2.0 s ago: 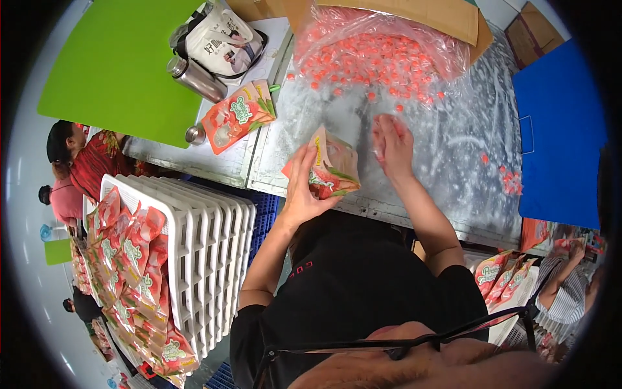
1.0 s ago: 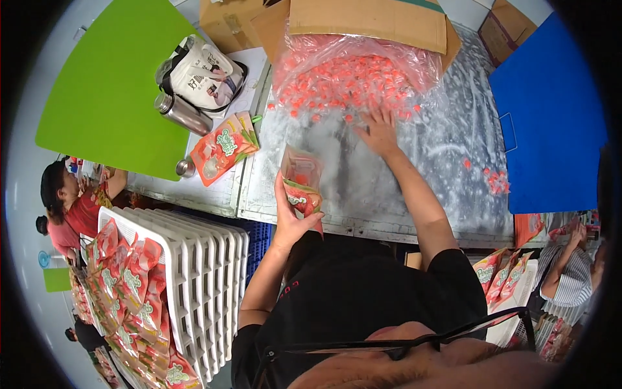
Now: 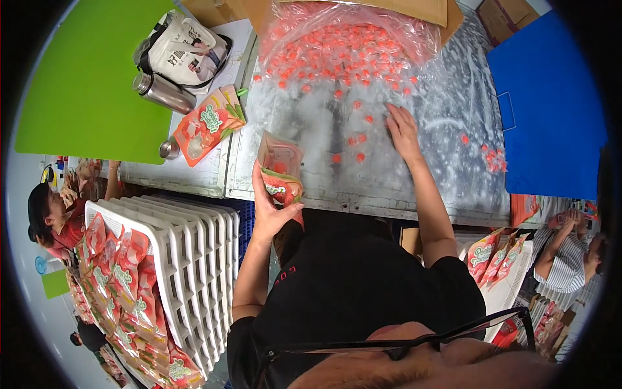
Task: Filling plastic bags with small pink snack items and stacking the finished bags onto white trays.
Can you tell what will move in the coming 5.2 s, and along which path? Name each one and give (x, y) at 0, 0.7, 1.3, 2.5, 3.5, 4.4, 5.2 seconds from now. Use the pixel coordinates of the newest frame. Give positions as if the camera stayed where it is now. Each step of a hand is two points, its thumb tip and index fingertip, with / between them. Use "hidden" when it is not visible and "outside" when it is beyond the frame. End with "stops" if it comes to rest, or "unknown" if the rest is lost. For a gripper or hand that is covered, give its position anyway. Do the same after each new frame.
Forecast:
red printed snack pouch: (281, 173) (278, 175) (308, 171) (321, 145) (326, 148) (325, 160) (307, 170)
left hand: (302, 205)/(256, 158) (300, 207)/(255, 159) (319, 201)/(276, 150) (348, 174)/(297, 130) (294, 160)/(289, 144) (316, 182)/(312, 146) (291, 162)/(291, 151)
right hand: (388, 122)/(388, 108) (370, 140)/(364, 123) (343, 150)/(344, 144) (346, 114)/(332, 101) (354, 153)/(346, 151) (346, 162)/(342, 131) (321, 151)/(317, 136)

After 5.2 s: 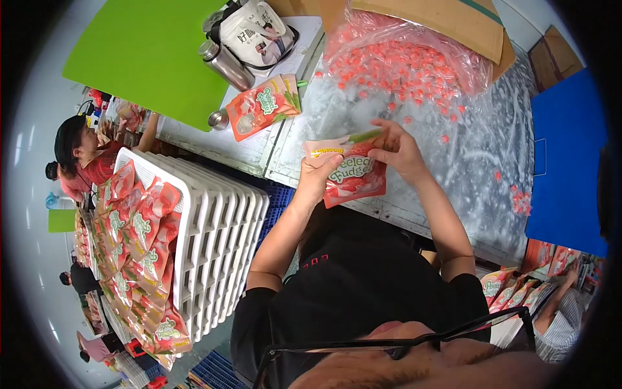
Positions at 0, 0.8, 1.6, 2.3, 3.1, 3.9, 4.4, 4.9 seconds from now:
red printed snack pouch: (350, 169) (352, 168) (348, 171) (117, 189) (145, 220) stops
red printed snack pouch: (257, 107) (257, 107) (257, 107) (257, 107) (255, 110) (323, 141) (321, 185) (337, 182)
left hand: (339, 157)/(341, 147) (337, 150)/(340, 145) (329, 150)/(336, 148) (104, 203)/(103, 201) (293, 98)/(279, 98) (342, 150)/(336, 156) (364, 164)/(356, 166) (343, 191)/(347, 154)
right hand: (370, 153)/(368, 138) (372, 148)/(368, 147) (368, 146)/(360, 143) (365, 122)/(355, 124) (418, 141)/(412, 142) (357, 167)/(353, 156) (344, 193)/(347, 186) (367, 165)/(365, 149)

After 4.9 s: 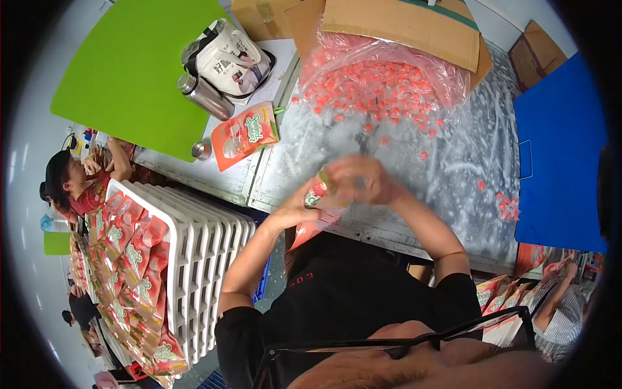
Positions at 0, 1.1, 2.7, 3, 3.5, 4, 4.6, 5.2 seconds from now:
red printed snack pouch: (317, 209) (310, 206) (316, 202) (324, 193) (299, 186) (294, 187) (319, 189) (317, 177)
handful of pink wrapped candies: hidden (385, 165) (370, 178) (376, 172) (344, 190) (334, 197) (334, 167) hidden
left hand: (322, 218)/(326, 180) (311, 218)/(308, 182) (311, 215)/(310, 177) (320, 208)/(323, 173) (299, 199)/(294, 166) (294, 201)/(287, 169) (320, 203)/(314, 166) (322, 189)/(300, 157)
right hand: (343, 192)/(341, 176) (416, 155)/(406, 142) (361, 184)/(361, 167) (367, 172)/(365, 166) (342, 194)/(343, 188) (332, 200)/(332, 196) (324, 164)/(325, 159) (334, 154)/(333, 137)

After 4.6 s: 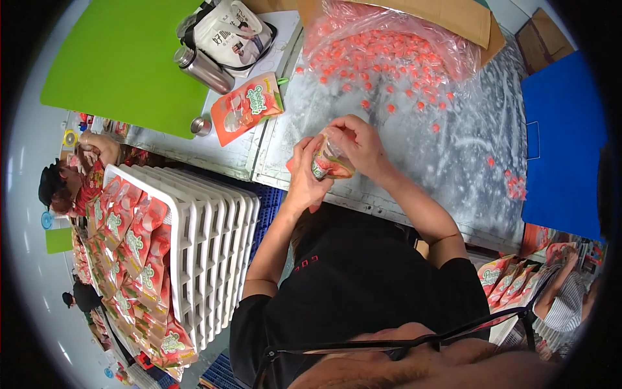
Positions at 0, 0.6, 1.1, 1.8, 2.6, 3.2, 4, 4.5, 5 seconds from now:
red printed snack pouch: (326, 160) (323, 148) (305, 157) (305, 162) (308, 162) (330, 158) (326, 149) (320, 154) (317, 157)
handful of pink wrapped candies: hidden hidden (355, 106) (366, 124) (361, 137) (375, 151) hidden hidden hidden
handful of pink wrapped candies: hidden hidden hidden hidden hidden hidden (383, 85) (377, 117) (385, 128)
left hand: (328, 175)/(321, 136) (330, 161)/(305, 128) (316, 168)/(289, 138) (313, 177)/(289, 146) (316, 176)/(292, 143) (330, 176)/(321, 139) (335, 163)/(312, 130) (329, 169)/(308, 136) (326, 172)/(305, 140)
right hand: (332, 133)/(333, 129) (342, 123)/(340, 105) (354, 121)/(353, 104) (378, 153)/(381, 126) (359, 163)/(353, 139) (363, 156)/(369, 148) (363, 106)/(368, 88) (390, 102)/(385, 92) (411, 121)/(401, 111)

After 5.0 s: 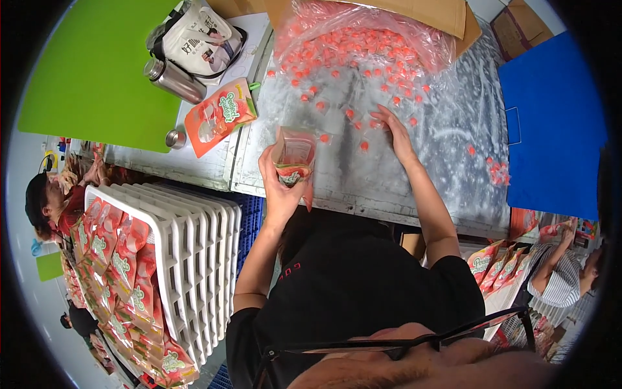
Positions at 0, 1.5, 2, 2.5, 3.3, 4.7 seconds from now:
red printed snack pouch: (294, 160) (325, 151) (331, 143) (319, 150) (311, 154) (329, 167)
handful of pink wrapped candies: (363, 125) (359, 117) (337, 132) hidden hidden hidden
left hand: (305, 175)/(281, 145) (326, 169)/(310, 133) (333, 164)/(316, 124) (324, 174)/(294, 123) (312, 158)/(308, 145) (335, 170)/(313, 144)
right hand: (388, 116)/(378, 107) (368, 95)/(360, 97) (359, 111)/(347, 99) (354, 153)/(344, 145) (318, 172)/(310, 165) (342, 145)/(341, 142)

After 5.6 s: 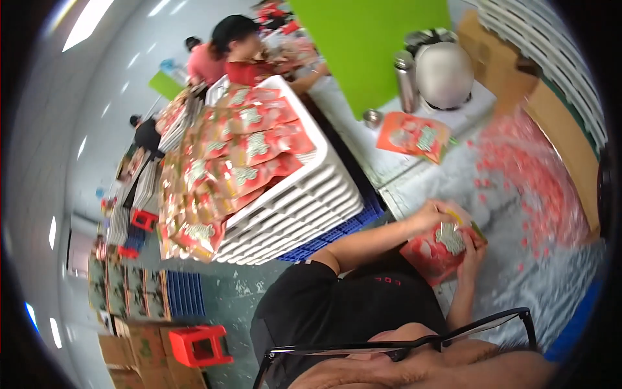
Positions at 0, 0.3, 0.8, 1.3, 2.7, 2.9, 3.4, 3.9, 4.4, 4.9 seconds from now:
red printed snack pouch: (443, 244) (436, 222) (262, 131) (253, 154) (257, 150) stops
red printed snack pouch: (414, 136) (414, 136) (414, 136) (414, 136) (429, 171) (430, 183) (421, 190) (414, 245) stops
red printed snack pouch: hidden hidden hidden hidden (431, 166) (424, 182) stops
handful of pink wrapped candies: hidden hidden hidden hidden hidden hidden hidden (506, 226) (505, 228) (485, 249)
left hand: (452, 218)/(455, 217) (438, 188)/(443, 196) (234, 135)/(226, 131) (287, 141)/(279, 129) (437, 194)/(429, 189) (436, 202)/(433, 201) (440, 213)/(440, 209) (416, 264)/(453, 240) (418, 254)/(443, 226) (416, 253)/(444, 226)
right hand: (465, 232)/(467, 227) (466, 211)/(464, 205) (471, 193)/(465, 185) (474, 215)/(469, 212) (444, 209)/(448, 194) (435, 219)/(440, 210) (420, 231)/(420, 219) (424, 265)/(427, 258) (476, 223)/(494, 210) (519, 261)/(513, 243)

